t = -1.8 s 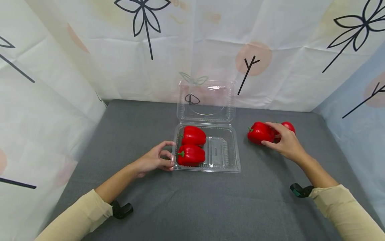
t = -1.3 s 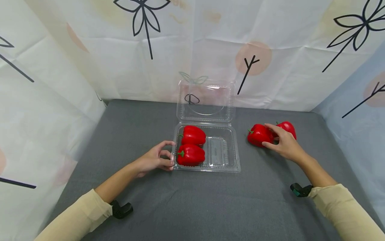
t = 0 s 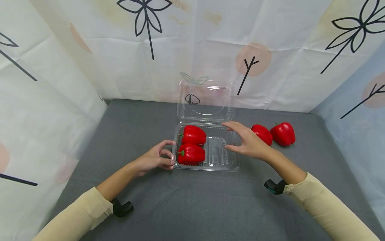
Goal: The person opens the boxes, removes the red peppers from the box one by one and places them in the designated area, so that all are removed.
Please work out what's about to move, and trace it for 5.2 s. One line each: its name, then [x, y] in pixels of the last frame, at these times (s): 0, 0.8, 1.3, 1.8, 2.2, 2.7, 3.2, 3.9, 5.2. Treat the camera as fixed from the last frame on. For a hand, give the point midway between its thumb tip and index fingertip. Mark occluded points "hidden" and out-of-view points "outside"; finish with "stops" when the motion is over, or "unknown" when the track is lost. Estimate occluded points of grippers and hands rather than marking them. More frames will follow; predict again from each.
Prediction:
red bell pepper: [191, 155] [191, 155] [191, 155] [191, 154] [192, 154] [193, 154] [197, 153] [223, 150] [286, 147]
right hand: [224, 137] [197, 151] [193, 154] [193, 153] [193, 153] [192, 153] [197, 152] [224, 151] [291, 149]

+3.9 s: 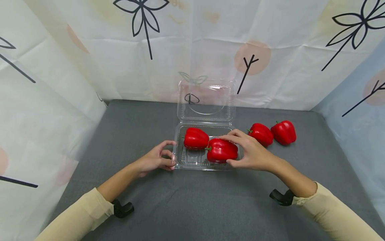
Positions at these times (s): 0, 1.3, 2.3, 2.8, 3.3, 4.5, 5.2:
red bell pepper: [222, 151] [286, 146] [295, 154] stops
right hand: [223, 151] [291, 149] [302, 155] [304, 155] [293, 141] [213, 137] [200, 139]

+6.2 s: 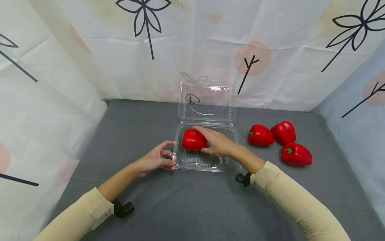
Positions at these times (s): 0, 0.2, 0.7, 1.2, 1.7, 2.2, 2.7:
red bell pepper: [195, 140] [196, 141] [203, 144] [216, 148] [239, 144] [257, 146] hidden
right hand: [196, 139] [198, 140] [206, 143] [221, 148] [245, 145] [263, 148] unknown

